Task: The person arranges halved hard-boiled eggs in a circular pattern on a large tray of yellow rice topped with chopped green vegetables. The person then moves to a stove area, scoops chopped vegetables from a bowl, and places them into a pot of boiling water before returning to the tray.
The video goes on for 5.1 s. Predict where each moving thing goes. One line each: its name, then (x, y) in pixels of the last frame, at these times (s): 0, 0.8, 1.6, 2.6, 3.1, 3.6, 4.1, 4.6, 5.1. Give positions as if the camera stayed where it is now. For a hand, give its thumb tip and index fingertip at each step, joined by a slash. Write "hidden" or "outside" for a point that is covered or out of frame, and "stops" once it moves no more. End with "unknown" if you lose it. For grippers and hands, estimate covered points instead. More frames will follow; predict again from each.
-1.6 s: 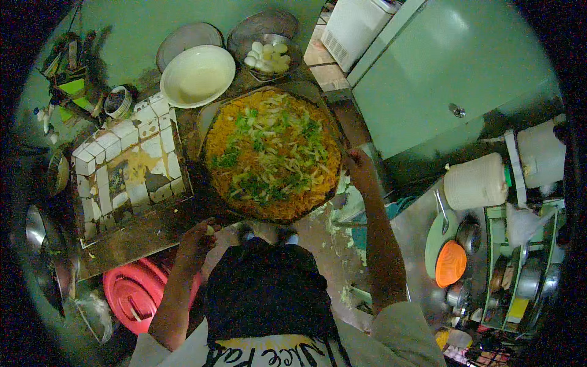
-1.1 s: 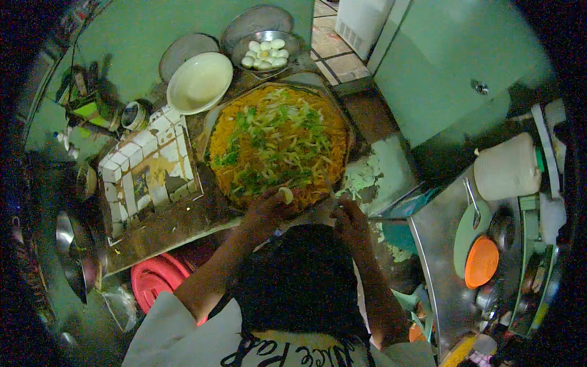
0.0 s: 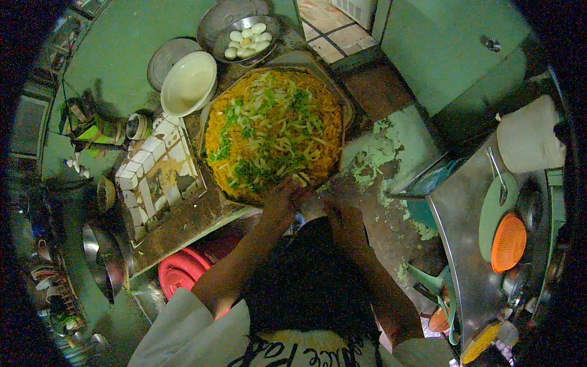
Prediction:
small kitchen knife: (321, 198) (308, 196) (349, 184) (388, 154) (351, 140) (322, 193) (339, 182) (338, 179) (335, 148)
peeled hard-boiled egg: (298, 181) (288, 186) (288, 186) (288, 186) (288, 186) hidden hidden hidden hidden
peeled hard-boiled egg: hidden hidden hidden (236, 39) (259, 125) (298, 185) (316, 176) (314, 177) (319, 159)
left hand: (294, 183)/(297, 177) (287, 190)/(290, 183) (277, 187)/(263, 180) (258, 42)/(252, 37) (263, 114)/(266, 111) (302, 186)/(296, 176) (320, 184)/(318, 176) (316, 175)/(317, 169) (319, 160)/(317, 155)
right hand: (329, 206)/(326, 200) (315, 211)/(313, 206) (356, 202)/(353, 199) (393, 172)/(391, 169) (363, 141)/(359, 130) (340, 201)/(332, 191) (348, 188)/(343, 179) (356, 183)/(349, 177) (352, 150)/(346, 152)

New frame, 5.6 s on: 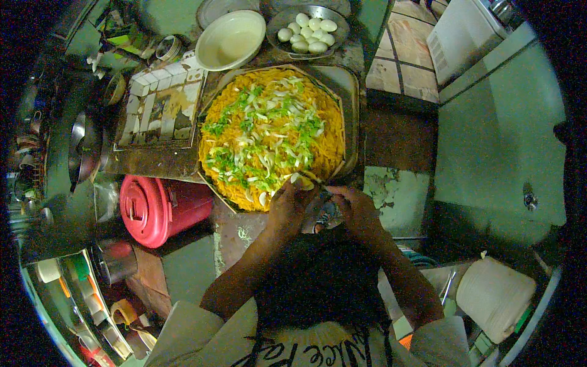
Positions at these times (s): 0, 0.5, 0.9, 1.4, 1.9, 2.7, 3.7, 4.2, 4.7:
small kitchen knife: (318, 184) (330, 185) (329, 172) (336, 148) (343, 136) (340, 121) (351, 119) (355, 145) (361, 214)
peeled hard-boiled egg: (302, 182) (314, 175) (309, 163) (316, 147) (324, 135) (322, 124) (303, 116) stops
left hand: (297, 181)/(306, 175) (312, 179)/(318, 173) (320, 179)/(321, 173) (331, 166)/(329, 159) (322, 148)/(331, 147) (329, 137)/(335, 133) (225, 191)/(221, 190) (235, 169)/(228, 164) (304, 41)/(302, 34)
right hand: (334, 197)/(332, 189) (346, 197)/(342, 187) (348, 183)/(341, 180) (351, 154)/(345, 153) (359, 139)/(353, 136) (358, 123)/(353, 125) (361, 121)/(355, 119) (369, 155)/(364, 152) (361, 231)/(361, 228)

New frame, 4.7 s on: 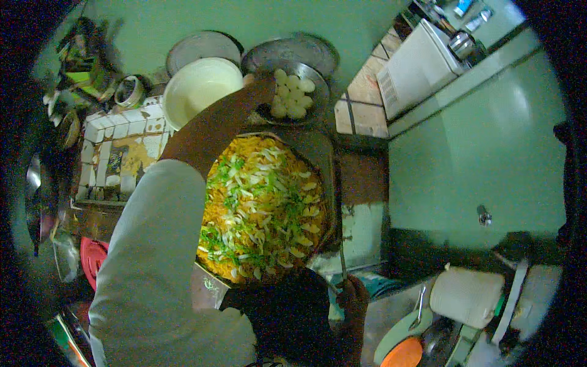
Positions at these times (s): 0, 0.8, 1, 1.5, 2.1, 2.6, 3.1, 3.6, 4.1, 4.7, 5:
small kitchen knife: (343, 266) (296, 248) (292, 267) (257, 267) (263, 287) (270, 271) (294, 235) (282, 258) (272, 271) (256, 274) (246, 264)
peeled hard-boiled egg: (250, 81) (281, 242) (274, 259) (241, 271) (236, 267) (262, 250) (269, 229) (261, 246) (253, 257) (243, 257) (235, 248)
left hand: (271, 96)/(269, 87) (287, 250)/(281, 222) (282, 269)/(276, 245) (245, 280)/(242, 256) (234, 263)/(243, 253) (262, 248)/(265, 236) (267, 226)/(272, 224) (259, 243)/(263, 237) (252, 254)/(255, 247) (241, 253)/(243, 247) (235, 245)/(236, 237)
right hand: (347, 281)/(344, 277) (301, 272)/(301, 263) (294, 286)/(295, 278) (254, 280)/(259, 268) (263, 302)/(267, 287) (279, 291)/(280, 278) (302, 244)/(298, 240) (293, 271)/(292, 262) (278, 284)/(275, 275) (262, 285)/(264, 276) (252, 286)/(252, 277)

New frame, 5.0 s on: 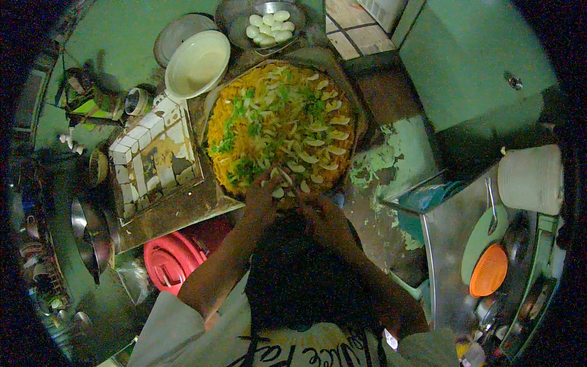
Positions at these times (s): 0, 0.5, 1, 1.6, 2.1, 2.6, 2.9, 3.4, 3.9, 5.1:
small kitchen knife: (293, 187) (277, 184) (267, 192) (266, 209) (249, 201) (236, 197) (228, 198) (229, 194) (252, 179) (310, 158)
peeled hard-boiled egg: (280, 182) (265, 184) (252, 181) (253, 198) (238, 192) (226, 183) (222, 181) (224, 177) (236, 177) (294, 154)
left hand: (278, 178)/(278, 171) (265, 182)/(266, 172) (254, 177)/(255, 169) (254, 196)/(256, 184) (237, 188)/(241, 180) (224, 178)/(227, 174) (218, 174)/(224, 173) (224, 184)/(226, 174) (236, 178)/(233, 168) (290, 152)/(296, 150)
right hand: (304, 208)/(304, 202) (287, 210)/(286, 202) (268, 209)/(270, 199) (267, 225)/(270, 215) (253, 223)/(255, 212) (236, 215)/(239, 205) (225, 218)/(229, 208) (232, 214)/(234, 203) (264, 207)/(262, 195) (322, 171)/(322, 164)

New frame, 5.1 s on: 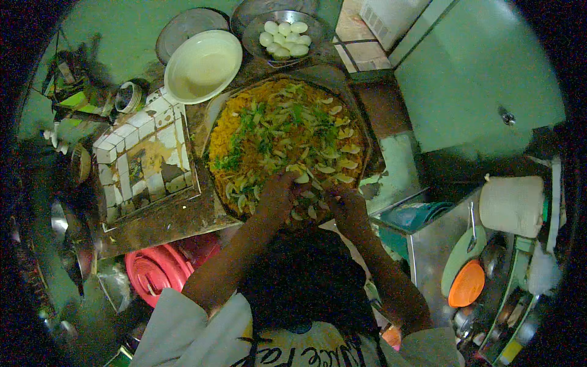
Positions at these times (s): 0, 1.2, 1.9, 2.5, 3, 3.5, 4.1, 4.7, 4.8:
small kitchen knife: (316, 182) (288, 202) (267, 190) (248, 181) (295, 167) (277, 179) (263, 173) (364, 167) (386, 178)
peeled hard-boiled egg: (298, 174) (273, 188) (255, 171) (243, 161) (276, 153) (261, 164) (254, 157) hidden hidden
left hand: (295, 173)/(300, 170) (270, 197)/(271, 185) (254, 171)/(258, 166) (241, 158)/(243, 155) (276, 154)/(280, 150) (256, 162)/(264, 160) (248, 155)/(249, 154) (258, 143)/(249, 132) (240, 127)/(230, 115)
right hand: (328, 195)/(328, 188) (297, 221)/(297, 209) (266, 209)/(267, 200) (249, 194)/(245, 188) (299, 186)/(298, 182) (282, 198)/(283, 192) (257, 193)/(258, 186) (343, 182)/(346, 172) (365, 202)/(360, 194)

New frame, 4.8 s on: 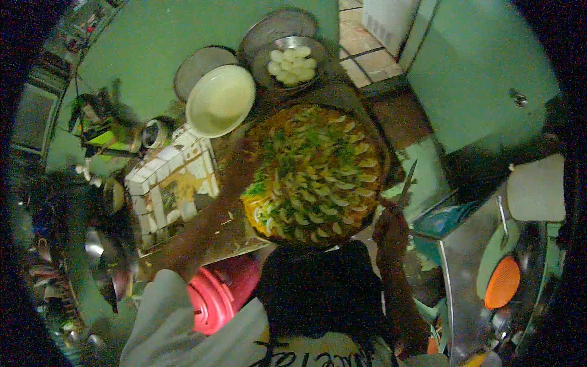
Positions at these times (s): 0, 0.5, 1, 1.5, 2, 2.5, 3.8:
large round tray of yellow rice with greens: (312, 174) (315, 175) (313, 171) (300, 172) (304, 170) stops
small kitchen knife: (406, 185) (345, 245) (398, 175) (322, 102) (420, 146) (416, 235) (345, 239)
peeled hard-boiled egg: hidden hidden hidden hidden hidden (312, 54) (334, 241)
left hand: (264, 152)/(253, 142) (267, 120)/(264, 111) (241, 158)/(235, 151) (274, 251)/(274, 240) (282, 80)/(277, 78) (317, 50)/(313, 44) (339, 244)/(331, 225)
right hand: (388, 213)/(383, 205) (370, 239)/(366, 231) (391, 181)/(389, 174) (333, 87)/(326, 88) (415, 157)/(408, 157) (422, 241)/(419, 238) (350, 261)/(350, 249)

